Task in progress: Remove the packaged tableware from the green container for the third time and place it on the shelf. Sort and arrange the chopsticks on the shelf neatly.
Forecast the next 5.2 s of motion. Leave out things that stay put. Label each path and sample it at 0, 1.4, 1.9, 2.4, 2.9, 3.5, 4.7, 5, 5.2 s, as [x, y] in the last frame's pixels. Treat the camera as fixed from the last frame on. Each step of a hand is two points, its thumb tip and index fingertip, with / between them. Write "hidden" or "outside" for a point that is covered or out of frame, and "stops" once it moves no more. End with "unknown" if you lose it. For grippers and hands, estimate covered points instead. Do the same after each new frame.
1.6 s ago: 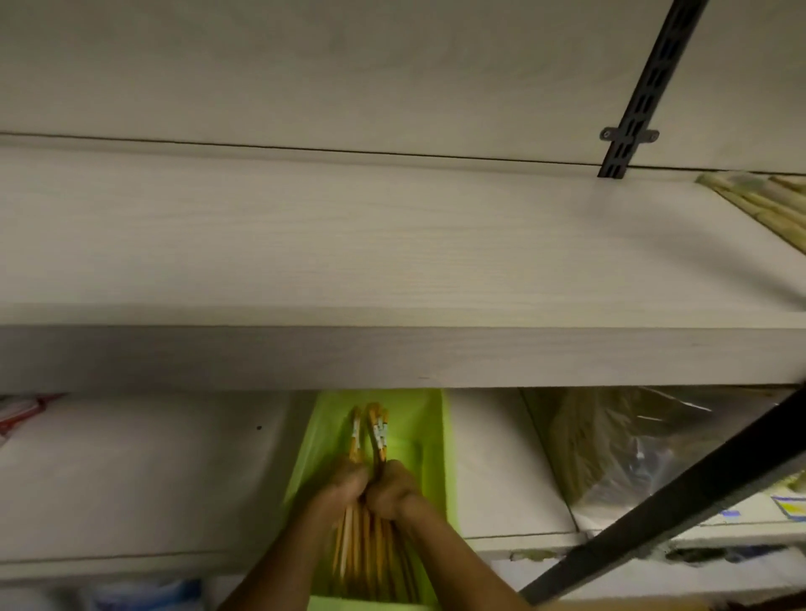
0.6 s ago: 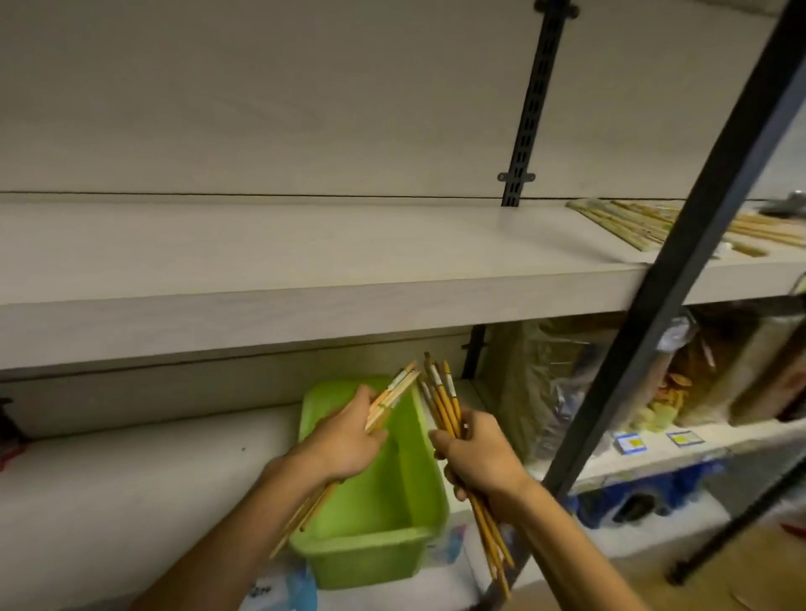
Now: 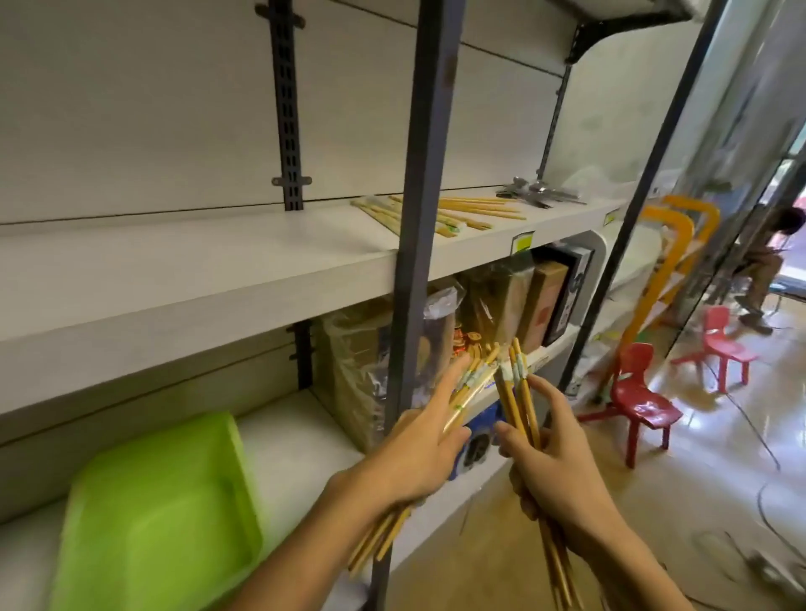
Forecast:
bunch of wooden-handled brushes mixed with chopsticks: [426, 456] [438, 195] [431, 202] [413, 227] [408, 233] [419, 226] stops
bunch of wooden-handled brushes: [535, 466] [460, 187] [444, 205] [437, 224] [438, 224] [437, 223] [449, 224] stops
bunch of wrapped bamboo chopsticks: hidden hidden hidden hidden hidden [396, 232] [387, 220] [362, 215] [372, 216]
left hand: [473, 421]/[471, 343] [446, 184]/[425, 135] [434, 180]/[424, 173] [421, 195]/[399, 187] [419, 198]/[401, 191] [404, 200]/[384, 200] [393, 192]/[393, 187] [392, 211]/[383, 211] [405, 214]/[389, 212]
right hand: [497, 420]/[516, 370] [449, 169]/[438, 158] [434, 187]/[429, 179] [434, 182]/[426, 172] [437, 198]/[430, 201] [479, 190]/[461, 195] [437, 208]/[431, 213] [438, 212]/[417, 206] [440, 208]/[418, 213]

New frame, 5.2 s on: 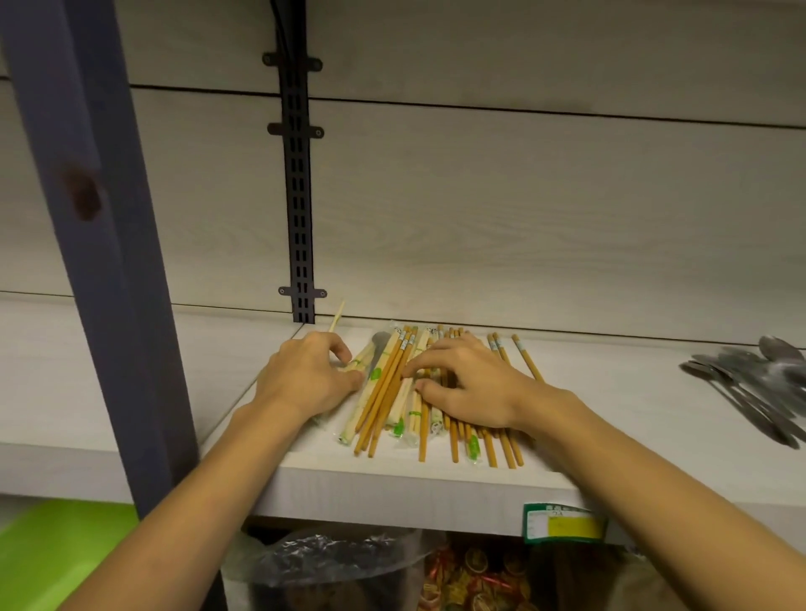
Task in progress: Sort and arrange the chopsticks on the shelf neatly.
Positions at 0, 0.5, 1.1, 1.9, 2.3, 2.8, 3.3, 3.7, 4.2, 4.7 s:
plastic-wrapped metal spoon: [368, 365] [368, 337] [351, 344] [356, 357] [375, 340] [398, 320] [737, 372] outside hidden hidden
bunch of wrapped bamboo chopsticks: [321, 359] [330, 349] [331, 358] [324, 361] [316, 360] [337, 362] [353, 364] [368, 367] [348, 382] [349, 373]
left hand: [367, 369]/[348, 359] [363, 357]/[351, 342] [347, 357]/[342, 349] [338, 370]/[336, 348] [334, 360]/[330, 347] [352, 365]/[345, 342] [367, 369]/[376, 366] [385, 372]/[392, 365] [377, 385]/[377, 371] [365, 380]/[363, 354]
right hand: [413, 379]/[396, 372] [393, 380]/[400, 366] [395, 397]/[403, 372] [361, 388]/[374, 388] [346, 351]/[375, 357] [380, 333]/[391, 310] [725, 390]/[728, 371] outside [581, 348]/[577, 319] [401, 383]/[411, 374]

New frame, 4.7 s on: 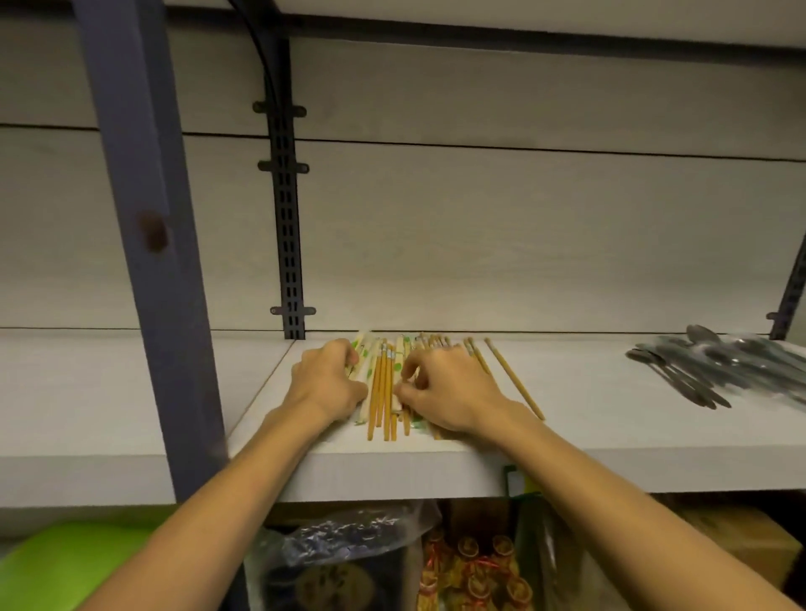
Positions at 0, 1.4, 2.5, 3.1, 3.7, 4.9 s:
bunch of wrapped bamboo chopsticks: [345, 378] [324, 377] [389, 367] [379, 376] [391, 370] [362, 362]
bunch of wrapped bamboo chopsticks: [411, 382] [417, 375] [448, 374] [435, 379] [476, 363] [454, 352]
left hand: [360, 382]/[357, 360] [344, 374]/[346, 368] [425, 387]/[403, 357] [402, 392]/[387, 358] [411, 373]/[394, 352] [384, 341]/[355, 309]
right hand: [394, 381]/[401, 374] [417, 370]/[412, 360] [432, 362]/[443, 349] [403, 401]/[418, 366] [464, 377]/[473, 350] [428, 350]/[446, 357]

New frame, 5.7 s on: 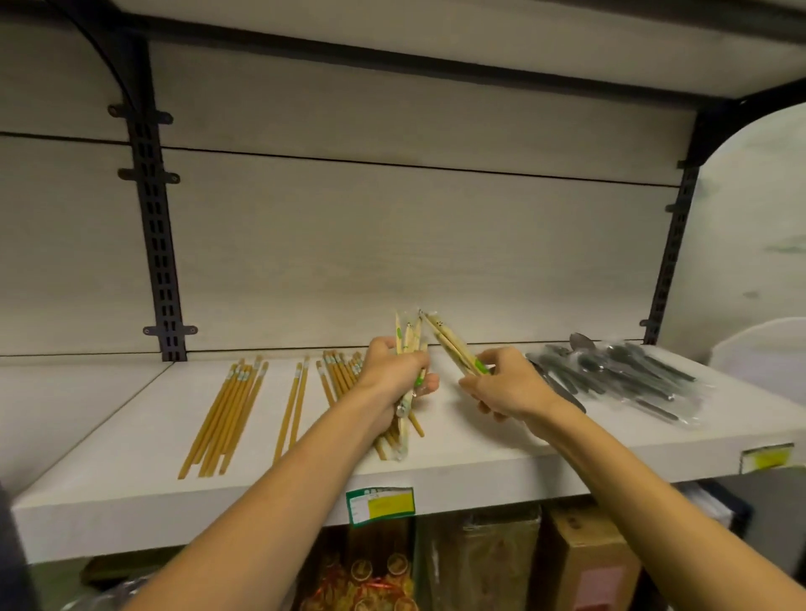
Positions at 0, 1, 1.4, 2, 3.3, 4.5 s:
bunch of wooden-handled brushes mixed with chopsticks: [227, 416] [227, 416] [227, 416] [217, 403] [225, 408] [239, 404]
bunch of wooden-handled brushes: [350, 384] [350, 384] [329, 387] [304, 406] [316, 411] [327, 405]
bunch of wrapped bamboo chopsticks: [404, 378] [407, 403] [387, 395] [356, 402] [365, 396] [365, 396]
bunch of wrapped bamboo chopsticks: [472, 364] [436, 390] [408, 387] [385, 392] [390, 383] [390, 383]
left hand: [423, 366]/[410, 346] [414, 401]/[412, 399] [354, 399]/[362, 391] [288, 402]/[287, 377] [274, 406]/[291, 397] [284, 411]/[291, 394]
right hand: [465, 379]/[466, 375] [422, 406]/[420, 380] [354, 415]/[342, 389] [348, 412]/[346, 393] [275, 416]/[281, 404] [286, 428]/[299, 396]

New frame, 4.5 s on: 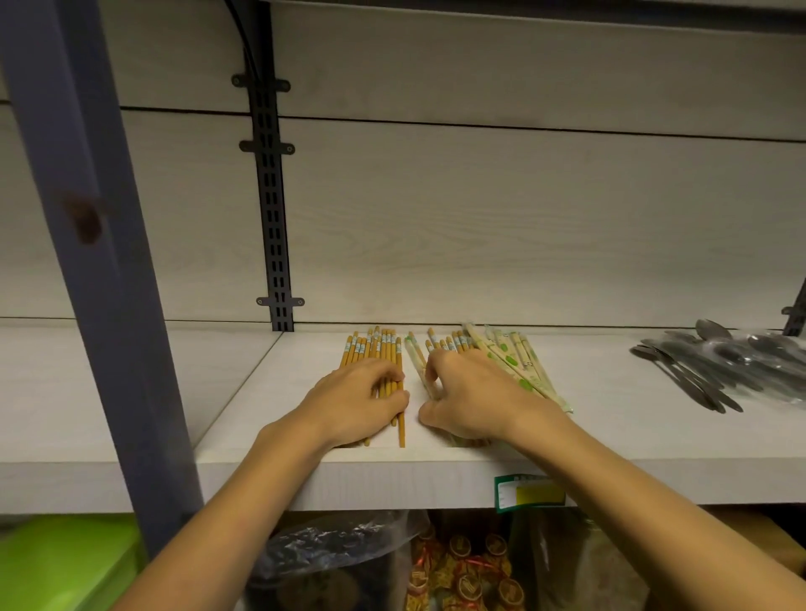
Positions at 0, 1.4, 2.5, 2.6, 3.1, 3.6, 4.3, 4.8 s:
bunch of wooden-handled brushes: [453, 384] [430, 389] stops
bunch of wrapped bamboo chopsticks: [504, 375] [477, 383] [485, 386] stops
bunch of wrapped bamboo chopsticks: [526, 365] [506, 375] [517, 384] stops
wrapped pair of chopsticks: hidden hidden [510, 343] [528, 346] hidden hidden [542, 377] [542, 377]
wrapped pair of chopsticks: hidden [488, 381] [488, 381] [488, 381] [488, 385] [501, 381] [586, 363] [566, 377]
left hand: [409, 387]/[409, 370] [452, 383]/[435, 357] [444, 391]/[437, 363] [443, 391]/[436, 362] [444, 391]/[437, 363] [443, 390]/[436, 363] [455, 396]/[440, 364] [456, 396]/[440, 363]
right hand: [414, 405]/[421, 373] [455, 400]/[449, 355] [503, 363]/[494, 334] [522, 369]/[516, 345] [466, 391]/[470, 365] [489, 394]/[477, 363] [582, 360]/[576, 356] [549, 373]/[548, 369]

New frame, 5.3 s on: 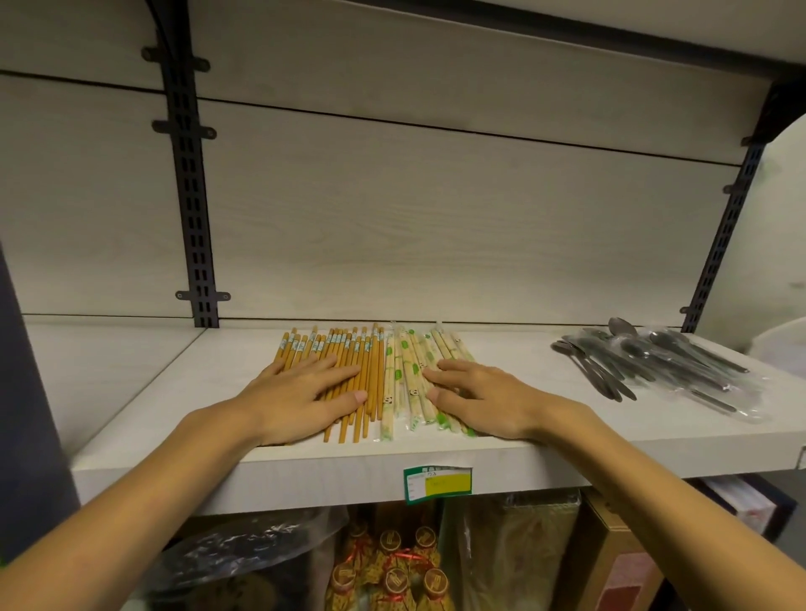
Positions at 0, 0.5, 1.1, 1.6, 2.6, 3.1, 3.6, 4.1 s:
bunch of wooden-handled brushes mixed with chopsticks: [295, 382] [294, 378] [285, 384] [281, 378] [270, 378] [271, 377] [271, 377] [272, 388]
bunch of wooden-handled brushes: [356, 383] [353, 382] [350, 387] [346, 384] [339, 385] [343, 380] [342, 377] [342, 389]
left hand: [368, 390]/[364, 362] [389, 404]/[398, 369] [372, 376]/[383, 358] [390, 401]/[395, 370] [401, 398]/[399, 363] [410, 412]/[407, 370] [410, 407]/[404, 373] [327, 378]/[328, 345]
right hand: [428, 388]/[421, 366] [405, 390]/[399, 359] [398, 359]/[396, 330] [378, 376]/[378, 348] [410, 379]/[409, 354] [409, 391]/[406, 359] [407, 391]/[404, 361] [375, 378]/[371, 349]

